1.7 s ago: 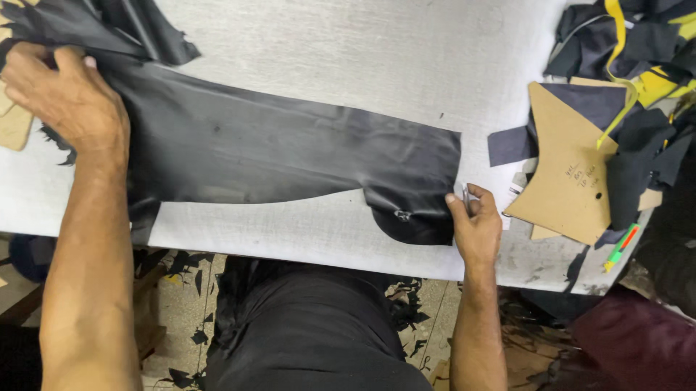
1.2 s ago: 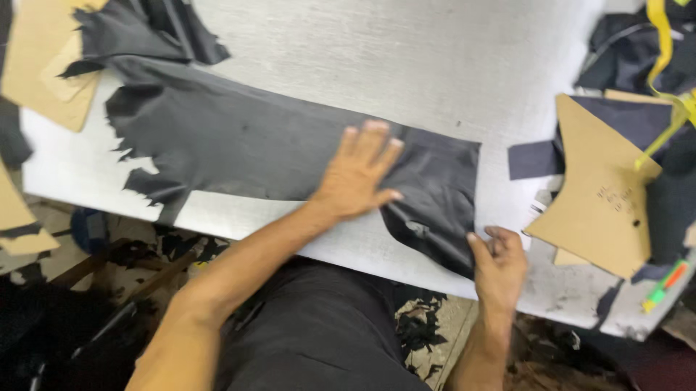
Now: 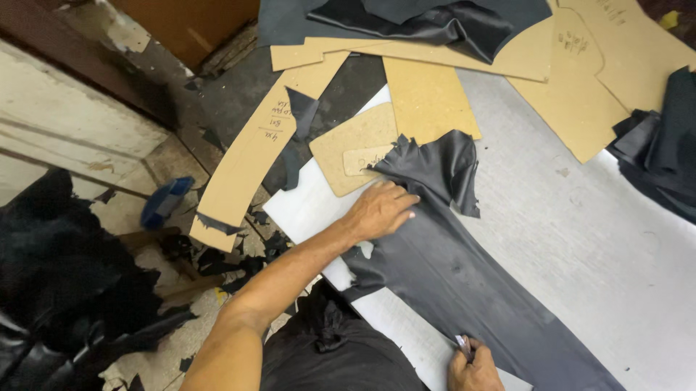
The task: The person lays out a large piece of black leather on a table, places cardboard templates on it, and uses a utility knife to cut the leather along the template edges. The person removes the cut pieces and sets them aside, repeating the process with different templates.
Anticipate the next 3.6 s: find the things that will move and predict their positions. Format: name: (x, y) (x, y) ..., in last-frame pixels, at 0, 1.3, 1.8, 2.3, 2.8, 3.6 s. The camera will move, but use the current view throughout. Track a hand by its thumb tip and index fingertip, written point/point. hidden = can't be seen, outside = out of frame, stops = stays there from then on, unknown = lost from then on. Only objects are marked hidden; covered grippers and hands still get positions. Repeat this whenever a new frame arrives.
large ragged black leather piece: (446, 261) (430, 269) stops
slim metal cutting knife: (465, 348) outside outside outside outside outside
left hand: (410, 215)/(415, 196) (420, 272)/(436, 242) (415, 265)/(428, 234) (407, 261)/(417, 230) (394, 254)/(413, 224) (425, 239)/(438, 220)
right hand: (462, 339)/(467, 339) outside outside outside outside outside

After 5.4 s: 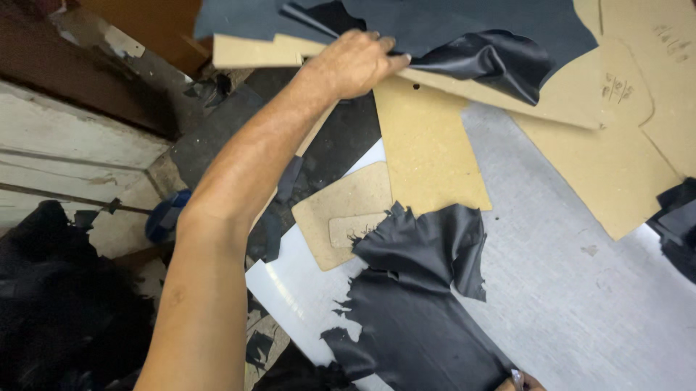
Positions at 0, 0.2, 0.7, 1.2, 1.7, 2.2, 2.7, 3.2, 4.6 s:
slim metal cutting knife: (518, 379) (523, 382) (515, 372) outside outside outside outside outside outside
rounded rectangular cardboard template: (337, 215) (337, 215) (350, 208) (263, 228) (261, 273) (287, 222) (321, 252) (430, 348) outside
stack of long cardboard templates and dark leather: (413, 46) (425, 76) (335, 93) hidden hidden hidden hidden hidden hidden
left hand: (393, 68)/(408, 58) (377, 113)/(400, 95) (326, 223)/(310, 185) (210, 224)/(211, 216) (211, 280)/(212, 267) (245, 232)/(247, 218) (276, 249)/(279, 237) (369, 300)/(380, 288) outside/(463, 385)
right hand: (521, 352)/(522, 356) (523, 364)/(525, 370) (521, 361)/(528, 361) outside outside outside outside outside outside

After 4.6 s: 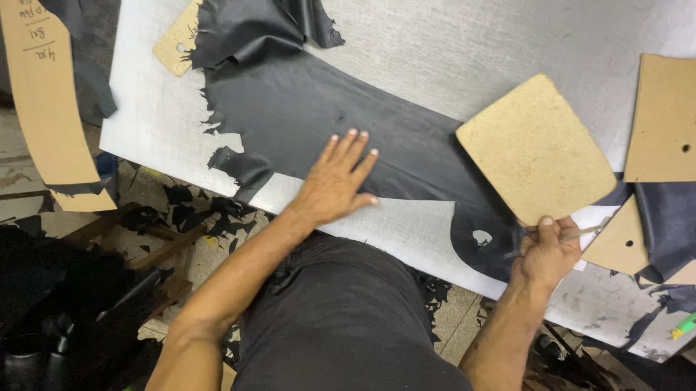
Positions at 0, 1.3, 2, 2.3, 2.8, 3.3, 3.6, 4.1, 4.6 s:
slim metal cutting knife: (571, 236) (460, 232) (492, 192) (477, 141) (480, 203) (476, 140) (459, 191) (419, 251) (372, 130)
rounded rectangular cardboard template: (535, 150) (405, 148) (408, 144) (404, 145) (398, 146) (404, 148) (403, 152) (409, 153) (427, 164)
left hand: (382, 205)/(376, 156) (340, 172)/(346, 149) (412, 196)/(423, 163) (427, 198)/(452, 157) (421, 197)/(447, 158) (428, 199)/(462, 153) (429, 201)/(460, 155) (434, 180)/(464, 155) (431, 136)/(419, 130)
right hand: (546, 218)/(552, 208) (449, 220)/(458, 208) (492, 205)/(501, 186) (482, 161)/(484, 140) (469, 216)/(482, 203) (480, 165)/(481, 142) (454, 203)/(463, 185) (412, 262)/(421, 243) (370, 122)/(376, 113)

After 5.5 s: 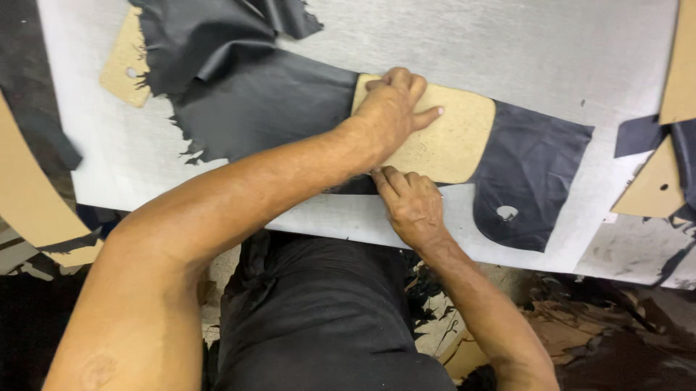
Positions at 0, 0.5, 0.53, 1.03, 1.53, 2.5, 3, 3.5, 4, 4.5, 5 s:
large ragged black leather piece: (272, 103) (272, 103) (272, 103) (272, 103) (272, 103) (272, 103) (272, 103) (311, 100) (265, 91) (184, 141) outside
slim metal cutting knife: (377, 174) (480, 183) (475, 184) (451, 214) (358, 386) (559, 138) (563, 159) (579, 142) (478, 89) outside outside
rounded rectangular cardboard template: (424, 128) (411, 124) (411, 124) (411, 166) outside hidden hidden hidden hidden hidden hidden
rounded rectangular black leather panel: hidden hidden hidden (427, 168) (427, 168) outside hidden hidden hidden hidden hidden
curved black leather offcut with hole: hidden hidden hidden (513, 158) (513, 158) (513, 158) (513, 158) (489, 148) (314, 142) (274, 177) hidden
left hand: (373, 120)/(439, 103) (356, 111)/(416, 100) (351, 110)/(413, 94) (345, 96)/(349, 40) (334, 71)/(310, 44) outside unknown
right hand: (400, 191)/(386, 172) (495, 200)/(486, 175) (490, 201)/(486, 176) (443, 217)/(447, 224) (382, 382)/(377, 376) (570, 127)/(574, 130) (570, 142)/(577, 144) (581, 141)/(582, 133) (470, 83)/(476, 82) outside outside

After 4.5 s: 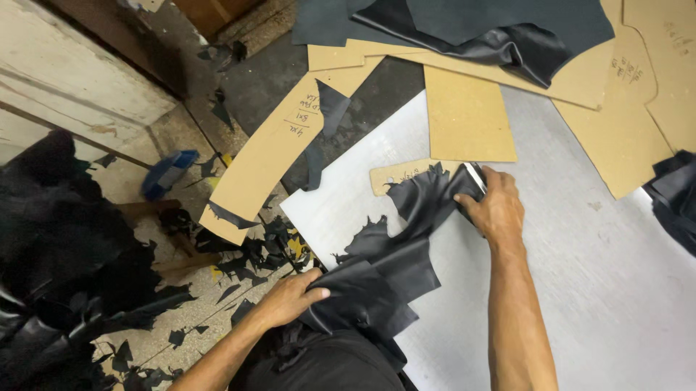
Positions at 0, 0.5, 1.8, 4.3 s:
large ragged black leather piece: (386, 255) (532, 235) (583, 346) outside
slim metal cutting knife: (476, 179) outside hidden outside
curved black leather offcut with hole: (364, 299) hidden (507, 246) (507, 246)
long ragged black leather strip: hidden hidden (408, 265) (477, 302)
left hand: (328, 293)/(322, 282) (386, 217)/(380, 206) (547, 280)/(532, 262) (501, 269)/(487, 267)
right hand: (459, 198)/(486, 174) (666, 340)/(693, 342) outside outside

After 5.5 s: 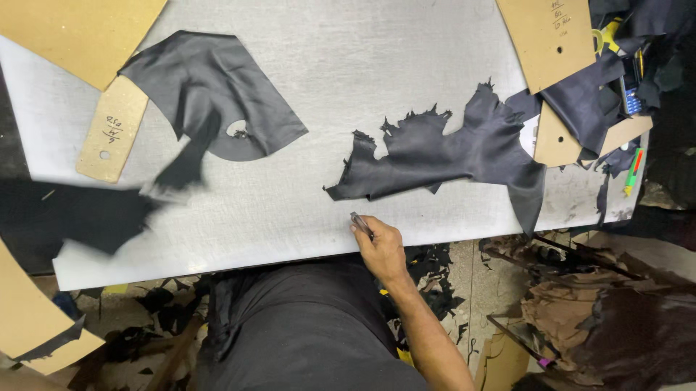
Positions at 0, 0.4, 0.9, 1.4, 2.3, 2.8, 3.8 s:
large ragged black leather piece: (435, 157) (435, 157) (436, 159) (440, 94) (317, 164) (320, 163) (322, 168)
slim metal cutting knife: (362, 226) (388, 220) (533, 175) (654, 136) (428, 178) stops
long ragged black leather strip: hidden (144, 265) (155, 216) hidden hidden hidden hidden
right hand: (353, 226)/(354, 219) (386, 220)/(386, 211) (518, 178)/(528, 184) (586, 136)/(598, 130) (421, 171)/(433, 181) (427, 165)/(436, 178) (419, 181)/(434, 189)

